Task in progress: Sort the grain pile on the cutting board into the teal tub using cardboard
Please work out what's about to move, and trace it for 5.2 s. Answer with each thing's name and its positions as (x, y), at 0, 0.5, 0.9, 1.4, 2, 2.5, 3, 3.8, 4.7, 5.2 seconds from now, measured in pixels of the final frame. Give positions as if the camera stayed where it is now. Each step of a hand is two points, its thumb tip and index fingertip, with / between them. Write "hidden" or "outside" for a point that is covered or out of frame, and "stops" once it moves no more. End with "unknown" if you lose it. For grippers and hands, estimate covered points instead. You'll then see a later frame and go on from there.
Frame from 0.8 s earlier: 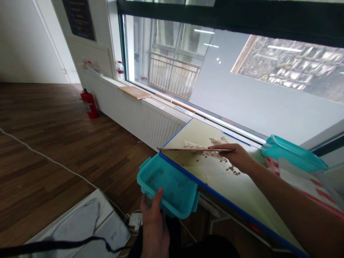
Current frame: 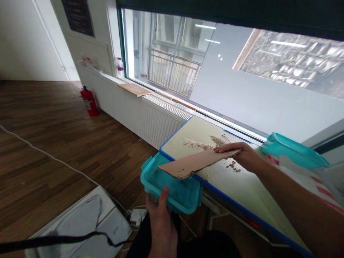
teal plastic tub: (171, 186) (174, 182) (175, 184) (179, 186) (182, 188) (184, 189) (185, 195) (197, 212) (191, 196) (195, 199)
brown cardboard strip: (196, 162) (225, 137) (203, 130) (202, 141) (203, 151) (201, 161) (204, 171) (208, 191) (258, 171) (332, 206)
pile of mixed grains: (212, 145) (216, 152) (216, 152) (214, 151) (221, 157) (226, 148) (228, 152) (233, 157) (227, 160) (227, 160)
left hand: (165, 185)/(154, 184) (169, 187)/(157, 185) (169, 186)/(159, 184) (175, 190)/(159, 190) (178, 192)/(162, 190) (180, 193)/(167, 191) (181, 194)/(168, 191) (190, 200)/(174, 192) (189, 199)/(174, 195) (192, 202)/(179, 194)
right hand: (223, 153)/(219, 152) (249, 155)/(249, 148) (223, 140)/(219, 134) (224, 148)/(217, 141) (233, 160)/(221, 152) (234, 169)/(224, 162) (237, 173)/(231, 169) (247, 182)/(241, 181) (303, 196)/(295, 186) outside/(342, 256)

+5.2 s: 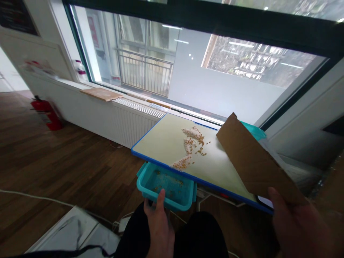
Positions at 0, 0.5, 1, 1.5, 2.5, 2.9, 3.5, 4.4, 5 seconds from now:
teal plastic tub: (167, 186) (169, 187) (165, 185) (165, 186) (165, 186) (165, 186) (163, 185) (164, 183) (160, 183)
brown cardboard strip: (255, 163) (241, 163) (213, 160) (219, 161) (207, 158) (199, 163) (193, 165) (187, 173) (190, 152)
pile of mixed grains: (190, 146) (190, 146) (189, 146) (189, 146) (187, 146) (185, 149) (185, 147) (181, 148) (176, 151)
left hand: (163, 189)/(153, 187) (165, 187)/(156, 184) (161, 188)/(151, 187) (159, 189)/(151, 188) (159, 189)/(150, 188) (159, 188)/(151, 188) (158, 188)/(149, 187) (158, 185)/(150, 186) (155, 185)/(145, 186)
right hand: (269, 193)/(263, 194) (248, 178)/(250, 180) (223, 183)/(224, 171) (227, 183)/(229, 189) (216, 185)/(216, 178) (208, 193)/(207, 181) (205, 201)/(204, 182) (198, 212)/(195, 191) unknown

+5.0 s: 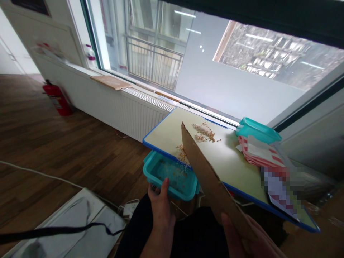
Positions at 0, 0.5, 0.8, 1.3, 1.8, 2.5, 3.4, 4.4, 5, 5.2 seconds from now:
teal plastic tub: (171, 176) (171, 175) (169, 174) (170, 174) (172, 176) (175, 181) (177, 178) stops
brown cardboard strip: (209, 148) (210, 134) (168, 120) (176, 134) (180, 150) (178, 162) (213, 146) (201, 170) (205, 177) (212, 177)
pile of mixed grains: (190, 146) (184, 147) (184, 147) (187, 144) (204, 137) (211, 135) (205, 134) stops
left hand: (166, 177)/(155, 177) (165, 177)/(154, 176) (163, 175)/(153, 175) (163, 175)/(155, 174) (169, 178)/(158, 177) (175, 179)/(163, 178) (176, 181)/(163, 181) stops

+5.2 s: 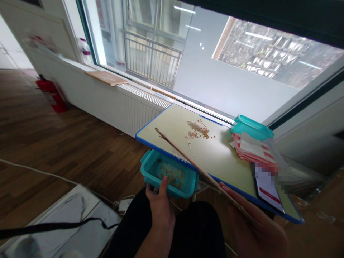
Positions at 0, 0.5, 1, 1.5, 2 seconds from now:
teal plastic tub: (169, 173) (166, 173) (161, 170) (169, 171) (169, 174)
brown cardboard strip: (199, 170) (210, 158) (206, 119) (202, 122) (203, 125)
left hand: (165, 176)/(155, 177) (162, 176)/(153, 175) (158, 173)/(152, 172) (166, 175)/(159, 174) (162, 178)/(153, 177)
right hand: (228, 202)/(224, 189) (241, 187)/(240, 177) (223, 133)/(221, 129) (219, 134)/(217, 130) (219, 137)/(217, 131)

